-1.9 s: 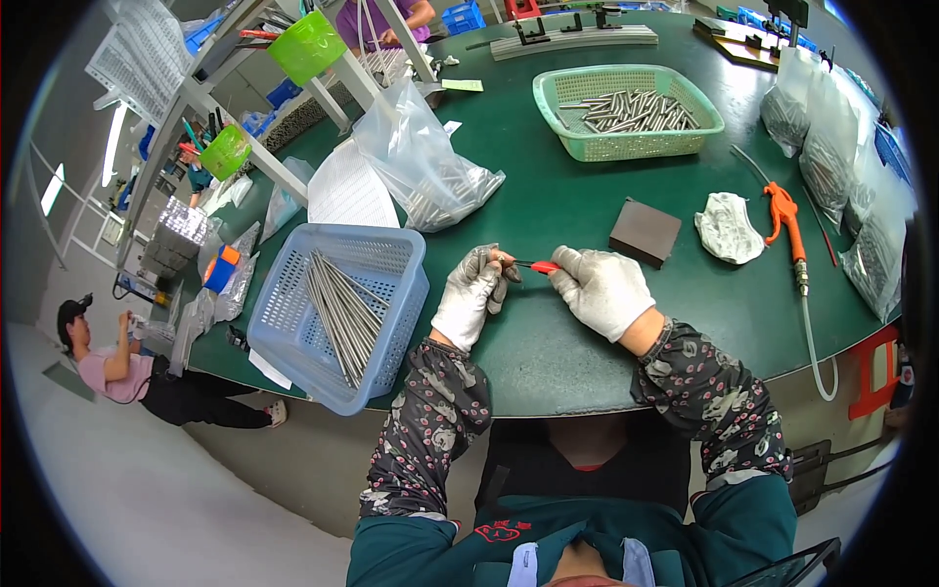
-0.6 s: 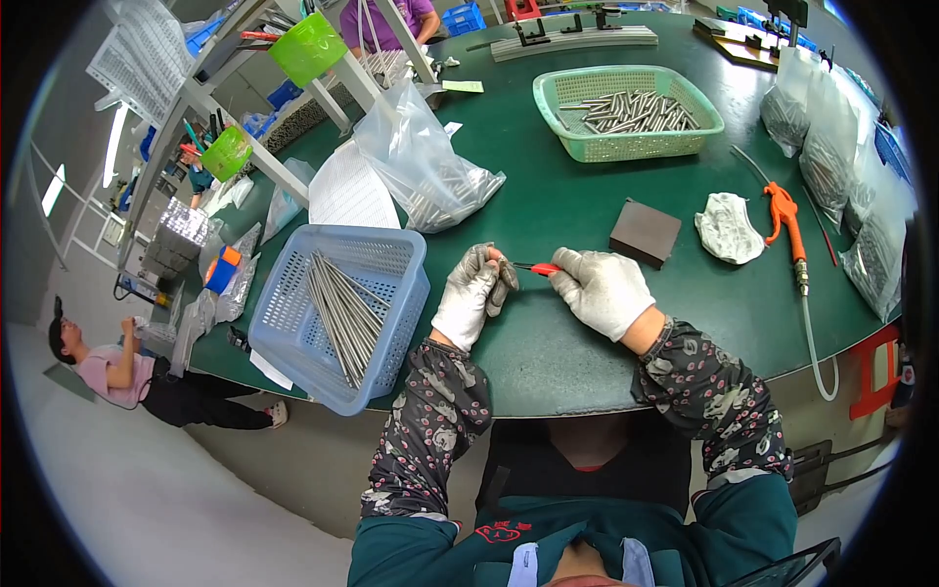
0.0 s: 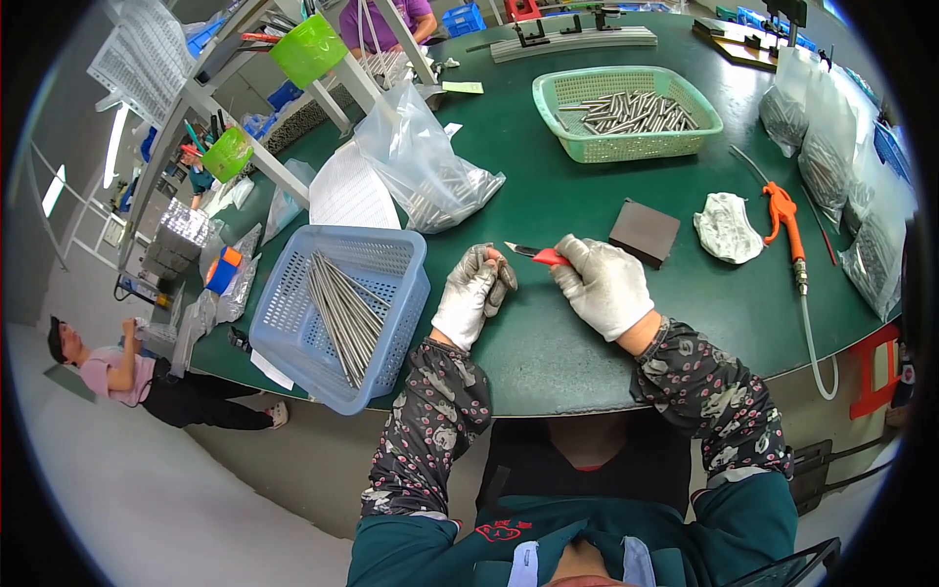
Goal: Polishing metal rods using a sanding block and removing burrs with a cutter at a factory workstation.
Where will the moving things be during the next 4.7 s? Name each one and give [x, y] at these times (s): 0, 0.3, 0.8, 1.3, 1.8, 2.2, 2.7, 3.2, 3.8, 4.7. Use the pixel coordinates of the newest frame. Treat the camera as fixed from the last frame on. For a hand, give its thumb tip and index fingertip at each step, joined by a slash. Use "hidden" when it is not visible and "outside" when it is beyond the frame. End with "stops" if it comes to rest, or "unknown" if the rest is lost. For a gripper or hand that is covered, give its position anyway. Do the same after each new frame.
red-handled cutter pliers: [553, 257] [547, 268] stops

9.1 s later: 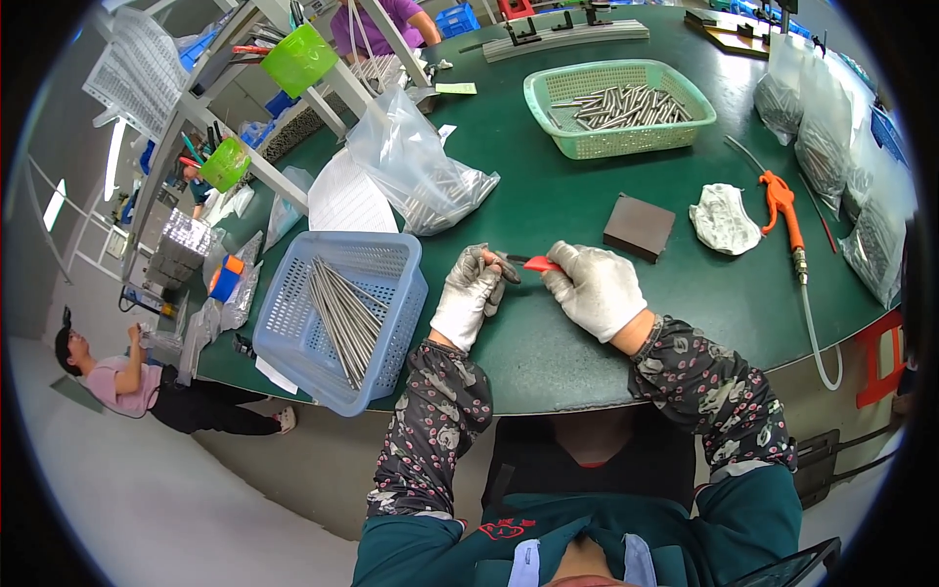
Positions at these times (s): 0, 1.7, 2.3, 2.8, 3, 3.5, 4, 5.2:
right hand: [553, 271]/[562, 262] [551, 276]/[558, 270] [553, 275]/[560, 268] [553, 276]/[560, 269] [559, 266]/[566, 261] [555, 275]/[560, 267] [554, 276]/[559, 268] [550, 278]/[546, 247]

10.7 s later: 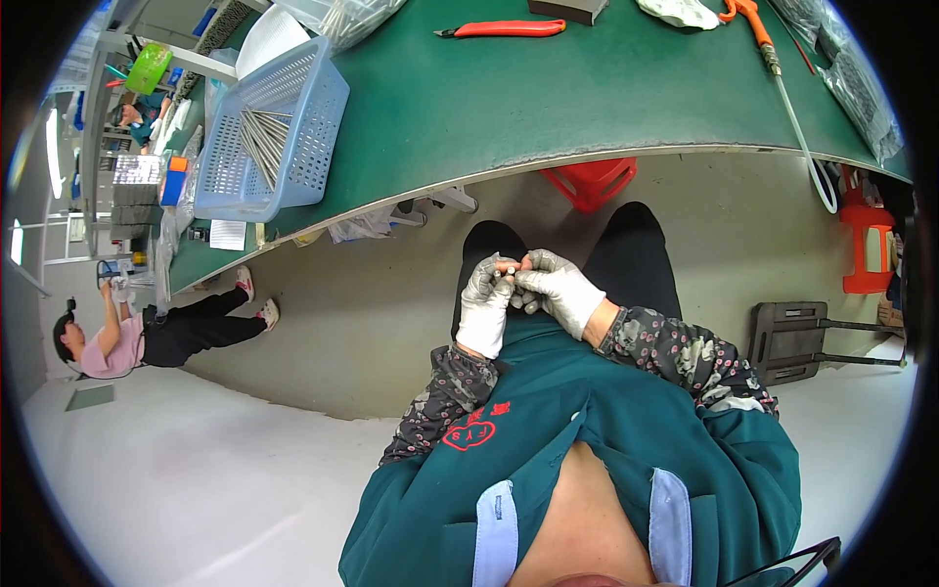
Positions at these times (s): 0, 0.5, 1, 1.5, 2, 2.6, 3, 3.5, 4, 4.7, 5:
dark brown sanding block: [568, 9] [568, 9] [568, 9] [568, 9] outside [488, 63] [566, 10] [575, 11] stops
left hand: [511, 280]/[510, 268] [513, 281]/[513, 270] [509, 271]/[505, 246] [451, 103]/[445, 96] [483, 99]/[480, 82] [490, 93]/[450, 45] [493, 97]/[434, 43] [474, 83]/[478, 66] [374, 179]/[443, 139] [450, 301]/[433, 280] [450, 321]/[444, 305]
right hand: [518, 274]/[524, 273] [520, 273]/[526, 274] [518, 273]/[520, 271] [535, 156]/[533, 150] [566, 21]/outside [519, 86]/[499, 30] [569, 32]/outside [528, 103]/[536, 93] [534, 94]/[538, 87] [440, 290]/[445, 285] [441, 307]/[437, 298]

